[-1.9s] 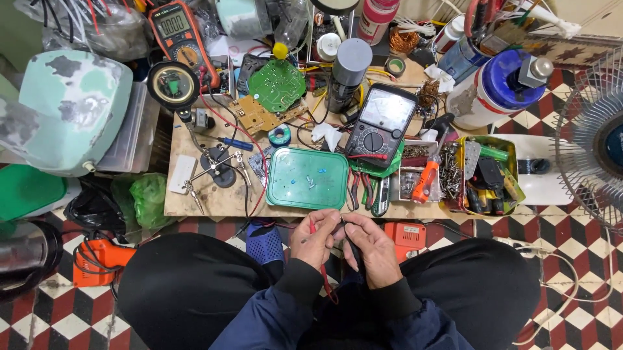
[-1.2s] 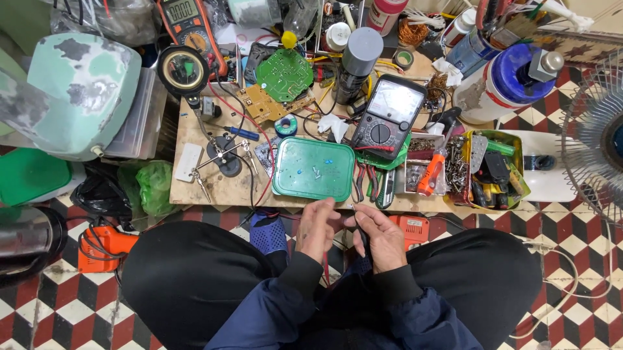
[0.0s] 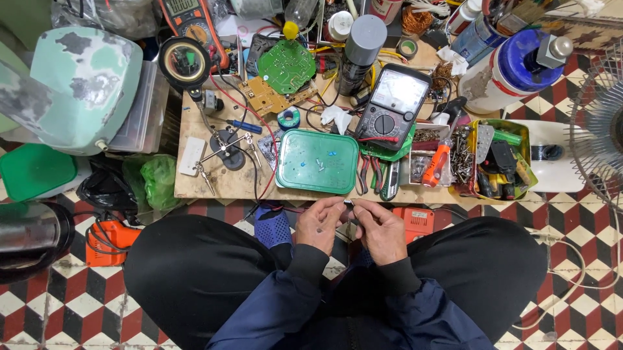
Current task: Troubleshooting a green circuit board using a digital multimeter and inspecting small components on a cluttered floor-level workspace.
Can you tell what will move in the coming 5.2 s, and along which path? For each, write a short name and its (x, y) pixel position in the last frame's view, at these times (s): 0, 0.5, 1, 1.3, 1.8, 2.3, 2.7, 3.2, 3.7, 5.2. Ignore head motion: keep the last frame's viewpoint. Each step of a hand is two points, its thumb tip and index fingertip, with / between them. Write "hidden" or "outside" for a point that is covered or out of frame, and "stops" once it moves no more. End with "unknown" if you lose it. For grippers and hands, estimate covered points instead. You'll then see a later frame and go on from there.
left hand: (341, 206)/(342, 199) (333, 206)/(335, 201) (334, 206)/(334, 202) (330, 209)/(330, 205) (331, 208)/(331, 204) (330, 209)/(331, 205) (332, 208)/(332, 205) stops

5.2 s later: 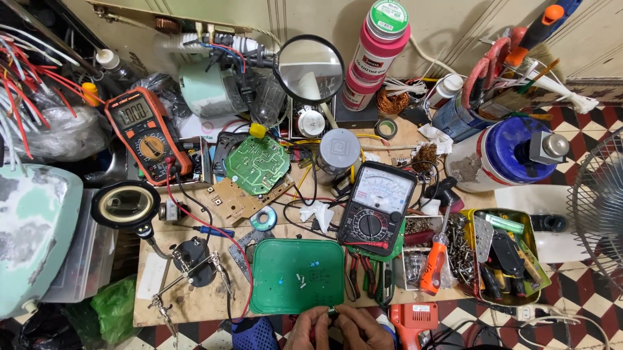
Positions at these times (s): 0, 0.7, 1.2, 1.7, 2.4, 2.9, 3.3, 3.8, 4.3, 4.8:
black test probe: (334, 319) (336, 321) (370, 347) outside (341, 343) (340, 344) (337, 342) (333, 344) (324, 343) (303, 333)
left hand: (322, 319)/(323, 314) (326, 321)/(326, 313) (329, 323)/(330, 316) (335, 333)/(337, 328) (336, 334)/(337, 329) (335, 336)/(337, 330) (331, 334)/(332, 327) (330, 332)/(329, 326) (321, 333)/(323, 326) (308, 317)/(312, 312)
right hand: (345, 322)/(338, 312) (344, 321)/(336, 310) (377, 340)/(369, 319) outside/(376, 349) outside/(388, 334) (386, 348)/(379, 332) (390, 336)/(382, 327) outside/(409, 336) outside (563, 339)/(568, 315)

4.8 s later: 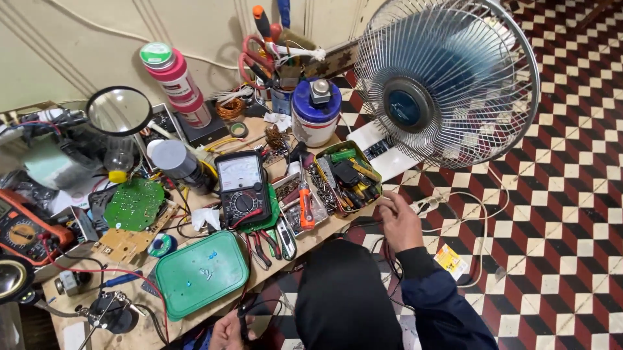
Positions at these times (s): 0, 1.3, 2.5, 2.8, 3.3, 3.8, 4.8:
black test probe: (243, 328) (253, 308) (256, 310) (256, 309) (259, 308) (264, 308) (268, 313)
small screwdriver with red and black handle: hidden (347, 175) (205, 180) (205, 182) (205, 179) (205, 175) (218, 160)
left hand: (241, 311)/(247, 307) (245, 305)/(248, 301) (246, 301)/(250, 302) (245, 301)/(250, 301) (248, 300)/(252, 301) (252, 301)/(257, 301) (257, 306)/(263, 307)
right hand: (385, 211)/(383, 193) (355, 181)/(359, 171) (207, 181)/(199, 167) (204, 186)/(199, 172) (205, 184)/(202, 173) (202, 181)/(200, 169) (214, 167)/(211, 157)

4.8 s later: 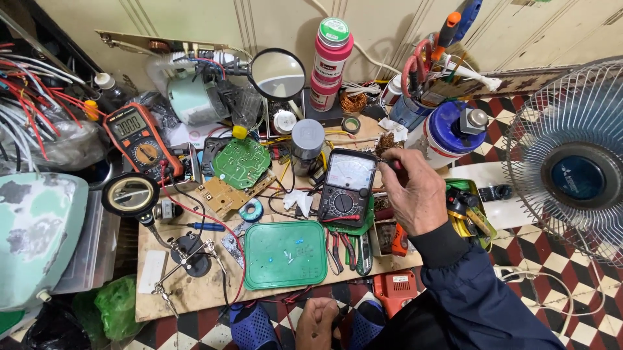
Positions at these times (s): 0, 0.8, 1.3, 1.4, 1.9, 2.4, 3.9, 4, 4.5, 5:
black test probe: (339, 318) (340, 319) (343, 318) (342, 317) (343, 316) (345, 316) (317, 310) stops
small screwdriver with red and black handle: (391, 163) (390, 166) (375, 173) (372, 173) (368, 175) (381, 170) hidden hidden hidden hidden
left hand: (332, 306)/(334, 309) (334, 307)/(335, 310) (335, 307)/(336, 309) (336, 306)/(337, 308) (337, 305)/(338, 307) (338, 304)/(340, 307) (314, 303)/(313, 306) (314, 304)/(313, 306) (313, 299)/(312, 301) (311, 299)/(312, 303)
right hand: (383, 168)/(386, 158) (381, 176)/(382, 160) (371, 181)/(369, 164) (370, 182)/(367, 166) (366, 182)/(363, 167) (378, 177)/(378, 163) (486, 243)/(484, 228) (513, 249)/(510, 240) (489, 236)/(486, 231) (500, 225)/(498, 220)

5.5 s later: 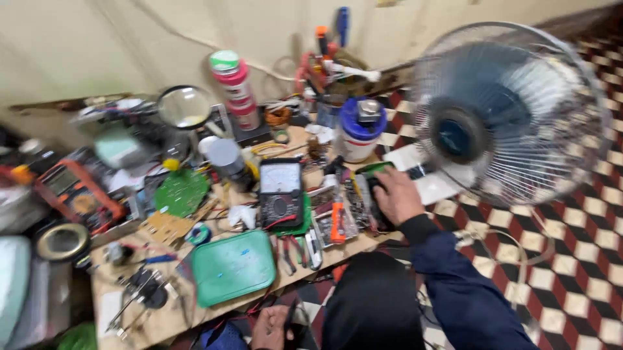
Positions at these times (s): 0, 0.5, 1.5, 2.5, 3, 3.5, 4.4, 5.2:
black test probe: (290, 319) (299, 317) stops
right hand: (377, 190)/(376, 173) (288, 167)/(299, 159) (280, 171)/(278, 165) unknown

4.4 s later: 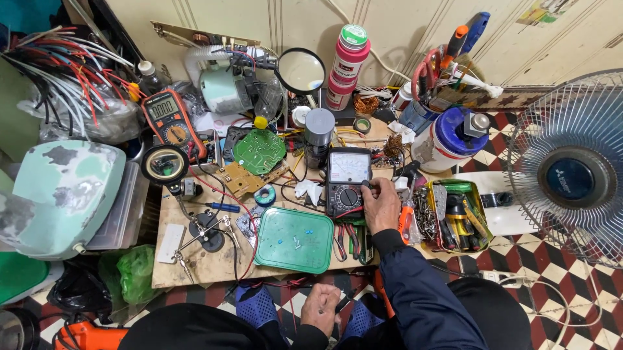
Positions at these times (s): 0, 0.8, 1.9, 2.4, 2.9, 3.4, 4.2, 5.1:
black test probe: (342, 300) (342, 300) (334, 292) (333, 290) (333, 291) (332, 290) (334, 293) hidden
left hand: (336, 294)/(336, 296) (334, 293)/(335, 292) (314, 280)/(314, 279) (318, 284)/(319, 282) (319, 285)/(320, 284) (319, 288)/(321, 285) (320, 289)/(322, 286) (314, 284)/(316, 282)
right hand: (364, 189)/(370, 186) (365, 189)/(371, 183) (342, 291)/(333, 279) (336, 291)/(328, 279) (336, 294)/(328, 282) (340, 291)/(329, 282) (341, 292)/(331, 283) (360, 242)/(361, 233)

